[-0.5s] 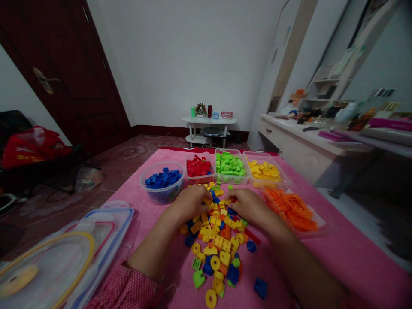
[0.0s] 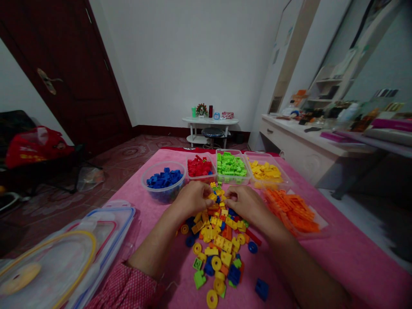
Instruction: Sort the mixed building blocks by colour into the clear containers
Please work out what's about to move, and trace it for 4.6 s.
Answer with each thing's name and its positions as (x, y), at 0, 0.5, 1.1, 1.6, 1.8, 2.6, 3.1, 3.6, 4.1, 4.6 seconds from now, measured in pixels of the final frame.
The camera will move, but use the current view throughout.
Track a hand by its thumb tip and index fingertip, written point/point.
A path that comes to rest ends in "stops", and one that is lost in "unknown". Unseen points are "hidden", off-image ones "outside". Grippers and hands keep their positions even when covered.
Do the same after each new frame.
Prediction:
handful of yellow blocks: hidden (216, 189) (218, 185) (231, 177) (258, 158) hidden hidden hidden hidden hidden
small yellow block: (253, 205) (253, 205) (253, 205) (253, 205) (253, 205) (253, 205) (252, 201) (252, 197) (264, 171) hidden
left hand: (213, 202)/(211, 199) (217, 192)/(213, 190) (222, 186)/(211, 202) (223, 183)/(216, 199) (223, 185)/(218, 197) (219, 192)/(221, 197) (221, 196)/(224, 198) (219, 200)/(221, 203) stops
right hand: (229, 201)/(227, 203) (225, 199)/(223, 196) (217, 194)/(218, 185) (227, 182)/(233, 178) (252, 159)/(256, 159) (250, 186)/(244, 185) (253, 205)/(247, 204) (256, 197)/(248, 191) (263, 174)/(261, 175) (253, 164)/(248, 162)

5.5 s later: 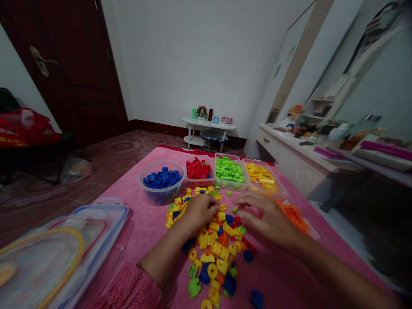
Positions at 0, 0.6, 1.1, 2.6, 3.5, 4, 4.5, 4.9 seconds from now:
pile of mixed building blocks: (214, 245) (204, 240) (208, 228) (209, 227) (216, 230) stops
handful of green blocks: hidden hidden hidden (217, 211) (224, 203) (232, 198) (243, 205) (232, 219)
left hand: (218, 207)/(220, 210) (216, 202)/(220, 204) (211, 191)/(212, 194) (198, 226)/(200, 217) (215, 198)/(215, 202) (219, 195)/(218, 196) (224, 219)/(224, 219) (221, 241)/(223, 230)
right hand: (242, 213)/(234, 204) (220, 251)/(209, 233) (192, 294)/(187, 288) (212, 214)/(211, 214) (221, 196)/(219, 194) (222, 194)/(219, 194) (232, 207)/(236, 212) (231, 223)/(235, 221)

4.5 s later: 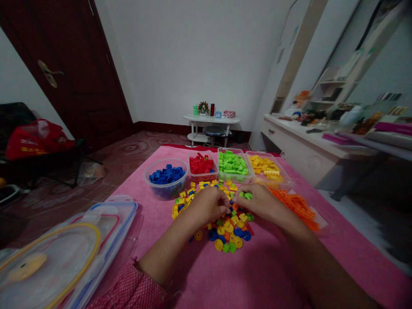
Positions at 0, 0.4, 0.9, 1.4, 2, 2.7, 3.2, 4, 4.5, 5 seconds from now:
handful of green blocks: (245, 196) (236, 210) (241, 197) (238, 177) hidden hidden hidden hidden hidden hidden
left hand: (227, 210)/(228, 210) (225, 231)/(227, 221) (221, 233)/(226, 223) (221, 229)/(225, 224) (206, 202)/(211, 201) (203, 211)/(208, 202) (202, 211)/(207, 204) (213, 191)/(213, 196) (214, 182)/(217, 184) (218, 179)/(221, 187)
right hand: (235, 198)/(239, 203) (235, 214)/(239, 212) (234, 199)/(237, 205) (237, 180)/(237, 176) (251, 200)/(247, 199) (253, 220)/(245, 217) (254, 216)/(248, 218) (221, 226)/(209, 224) (225, 221)/(211, 222) (231, 188)/(225, 178)

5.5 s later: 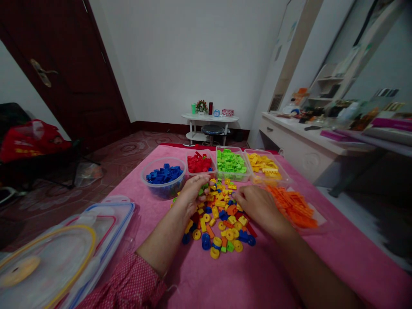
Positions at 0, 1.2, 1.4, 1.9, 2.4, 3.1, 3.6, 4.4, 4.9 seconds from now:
handful of green blocks: (203, 190) (213, 186) (219, 191) (224, 195) hidden hidden hidden hidden hidden
left hand: (212, 178)/(210, 177) (210, 170)/(216, 173) (214, 168)/(222, 170) (212, 166)/(219, 171) (210, 173)/(215, 175) (208, 199)/(215, 195) (210, 197)/(213, 192) (206, 201)/(211, 195) (212, 196)/(213, 186)
right hand: (236, 194)/(241, 201) (229, 180)/(226, 175) (226, 183)/(220, 183) (228, 184)/(225, 184) unknown

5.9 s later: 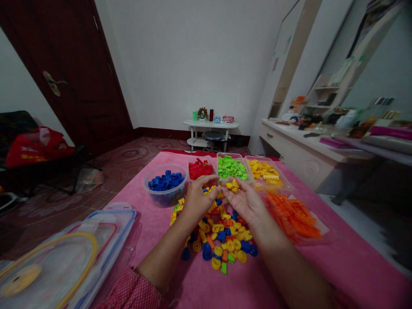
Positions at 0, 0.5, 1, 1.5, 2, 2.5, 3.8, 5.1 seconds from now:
pile of mixed building blocks: (216, 233) (216, 233) (205, 225) (210, 232) stops
handful of yellow blocks: hidden hidden hidden hidden hidden (243, 218) (254, 177) hidden
left hand: (218, 189)/(221, 179) (237, 211)/(238, 198) (252, 250)/(253, 236) (208, 200)/(213, 199) (206, 204)/(212, 198) (203, 210)/(208, 207) (223, 210)/(215, 200) unknown
right hand: (234, 178)/(235, 177) (273, 150)/(273, 150) (248, 170)/(249, 166) (231, 193)/(226, 186) (236, 201)/(230, 200) (251, 226)/(241, 220) (261, 165)/(259, 169) (254, 232)/(232, 232)

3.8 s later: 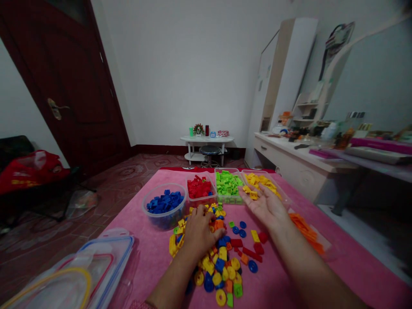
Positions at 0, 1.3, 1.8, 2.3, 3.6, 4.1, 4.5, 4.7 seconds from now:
right hand: (257, 180)/(255, 184) (250, 254)/(231, 255) unknown

